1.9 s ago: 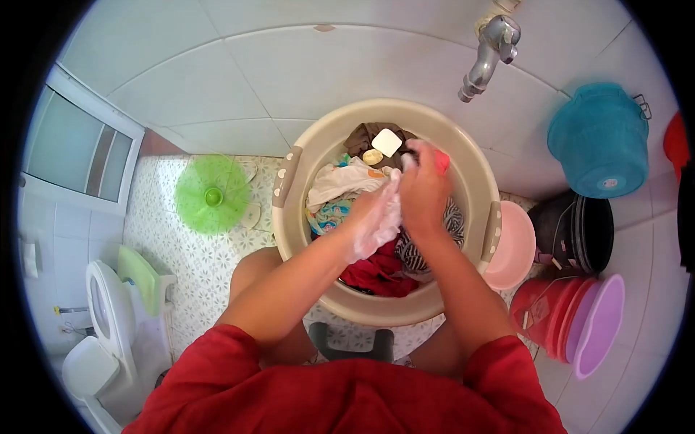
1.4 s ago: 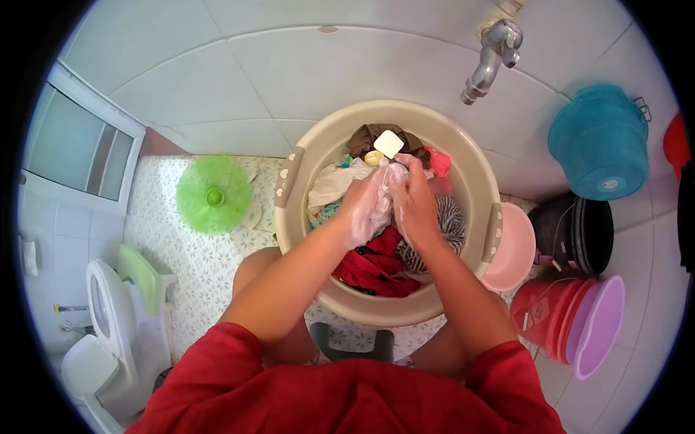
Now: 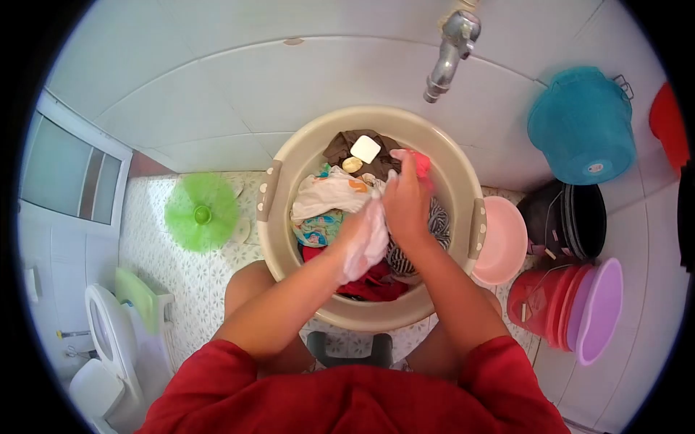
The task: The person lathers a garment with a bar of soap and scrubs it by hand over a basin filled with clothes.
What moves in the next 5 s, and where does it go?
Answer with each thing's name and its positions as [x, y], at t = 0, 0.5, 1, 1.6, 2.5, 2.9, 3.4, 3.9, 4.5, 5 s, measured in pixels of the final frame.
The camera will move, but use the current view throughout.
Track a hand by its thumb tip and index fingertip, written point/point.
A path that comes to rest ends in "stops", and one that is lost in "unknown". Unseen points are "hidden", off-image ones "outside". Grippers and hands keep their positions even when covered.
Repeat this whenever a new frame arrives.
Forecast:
white printed garment: [370, 233] [371, 202] [373, 201] [364, 200] [347, 198] [340, 195] [342, 195] [341, 195] [345, 195] [347, 195]
left hand: [381, 193]/[398, 202] [351, 181]/[365, 188] [368, 183]/[383, 188] [356, 166]/[368, 172] [336, 166]/[348, 168] [331, 169]/[343, 172] [339, 183]/[345, 174] [333, 169]/[345, 177] stops
right hand: [394, 171]/[398, 148] [355, 206]/[351, 180] [349, 214]/[347, 193] [402, 177]/[414, 171] [425, 196]/[419, 180] [405, 231]/[388, 156] [351, 215]/[377, 181] [347, 213]/[360, 177] [346, 224]/[348, 191] [373, 231]/[364, 205]

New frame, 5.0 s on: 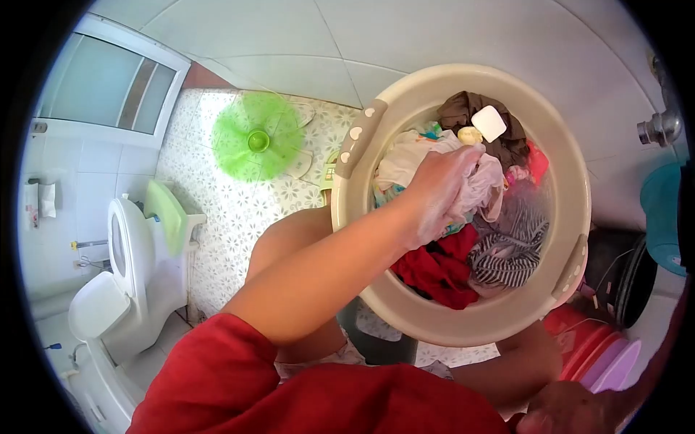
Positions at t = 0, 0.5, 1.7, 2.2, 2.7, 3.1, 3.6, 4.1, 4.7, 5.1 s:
white printed garment: [479, 188] [479, 186] [487, 194] [489, 198] [509, 185] [510, 223] [465, 226] [485, 236] [478, 224] [439, 195]
left hand: [478, 148]/[489, 160] [484, 146]/[498, 159] [486, 150]/[497, 161] [494, 156]/[502, 167] [487, 153]/[494, 160] [513, 206]/[525, 219] [510, 195]/[518, 205] [508, 193]/[518, 207] [488, 185]/[503, 197] [428, 174]/[446, 162]
right hand: [578, 335]/[554, 258] [523, 231]/[555, 160] [543, 183]/[547, 168] [552, 178]/[554, 162] [550, 163]/[543, 159] [535, 170]/[543, 178] [494, 189]/[511, 178] [519, 175]/[524, 152] [513, 162]/[517, 148] [470, 142]/[465, 114]

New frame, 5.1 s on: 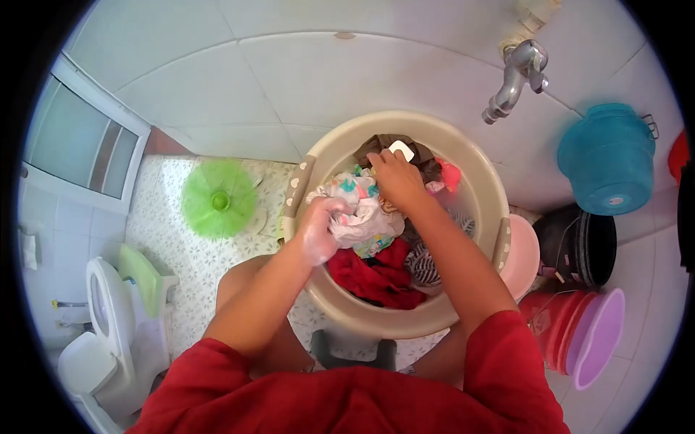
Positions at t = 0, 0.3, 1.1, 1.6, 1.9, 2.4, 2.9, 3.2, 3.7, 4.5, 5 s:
white printed garment: [358, 215] [359, 224] [368, 232] [372, 235] [367, 218] [381, 187] [388, 231] [386, 220] [377, 201] [391, 191] [395, 213]
small yellow soap bar: [379, 168] [374, 168] hidden hidden [395, 168] [397, 171] [400, 175] [400, 175] [399, 166] [414, 170] [414, 170]
left hand: [346, 201]/[360, 190] [340, 193]/[363, 193] [356, 176]/[377, 181] [365, 170]/[390, 182] [359, 166]/[372, 174] [350, 150]/[383, 156] [389, 208]/[401, 207] [388, 185]/[404, 194] [368, 176]/[385, 180] [388, 174]/[400, 173] [391, 173]/[409, 184]
right hand: [383, 173]/[375, 153] [379, 180]/[377, 161] [359, 183]/[352, 167] [362, 171]/[359, 181] [383, 166]/[386, 163] [413, 179]/[391, 182] [398, 192]/[400, 178] [388, 191]/[402, 180] [397, 170]/[409, 168] [408, 181]/[407, 190] [402, 172]/[407, 186]

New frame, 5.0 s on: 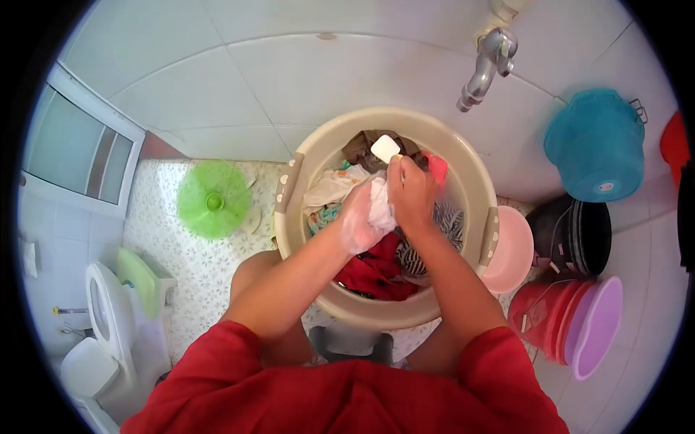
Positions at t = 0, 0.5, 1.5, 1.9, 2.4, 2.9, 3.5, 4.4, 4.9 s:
white printed garment: [380, 204] [377, 193] [386, 181] [381, 215] [376, 190] [369, 223] [360, 223] [389, 217] [378, 214]
left hand: [375, 166]/[393, 175] [373, 169]/[383, 179] [377, 165]/[391, 166] [386, 178]/[399, 187] [376, 165]/[388, 176] [381, 173]/[394, 180] [380, 174]/[391, 183] [393, 183]/[408, 183] [389, 168]/[408, 174]
right hand: [385, 164]/[391, 178] [358, 204]/[368, 180] [404, 170]/[403, 183] [391, 183]/[398, 178] [366, 207]/[364, 185] [386, 190]/[383, 173] [377, 193]/[380, 174] [393, 172]/[405, 168] [397, 175]/[402, 149]

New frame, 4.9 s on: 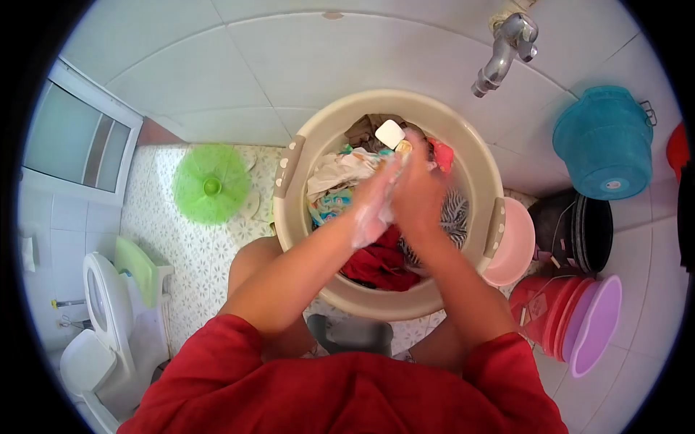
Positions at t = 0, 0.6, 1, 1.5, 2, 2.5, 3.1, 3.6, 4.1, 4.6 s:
white printed garment: [383, 201] [390, 197] [387, 202] [372, 173] [394, 205] [385, 194] [386, 174] [396, 202] [386, 170] [382, 178]
left hand: [396, 153]/[415, 159] [404, 151]/[419, 157] [402, 158]/[416, 167] [367, 145]/[387, 147] [409, 160]/[428, 172] [391, 152]/[408, 158] [384, 149]/[408, 166] [405, 159]/[418, 172] [368, 130]/[401, 139] [369, 174]/[385, 163]
right hand: [404, 160]/[410, 134] [411, 157]/[422, 132] [417, 143]/[424, 135] [342, 216]/[357, 221] [409, 153]/[419, 151] [410, 160]/[414, 141] [381, 180]/[382, 159] [417, 156]/[430, 132] [424, 154]/[426, 155] [442, 145]/[416, 138]

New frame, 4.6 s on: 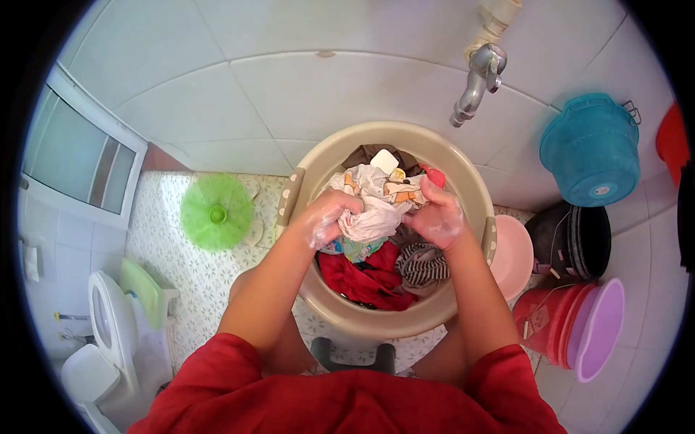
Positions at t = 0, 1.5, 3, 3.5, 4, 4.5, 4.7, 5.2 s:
white printed garment: [376, 206] [359, 224] [386, 245] [398, 205] [394, 240] [380, 202] [397, 245] [379, 248]
left hand: [363, 203]/[378, 192] [370, 186]/[386, 195] [397, 188]/[414, 198] [391, 189]/[401, 192] [395, 201]/[407, 211] [382, 193]/[396, 201] [404, 206]/[418, 213] [385, 190]/[401, 201]
right hand: [428, 173]/[405, 168] [366, 196]/[379, 195] [391, 177]/[409, 171] [428, 168]/[420, 164] [398, 191]/[405, 197] [357, 217]/[371, 214] [399, 175]/[407, 183] [378, 201]/[387, 192]

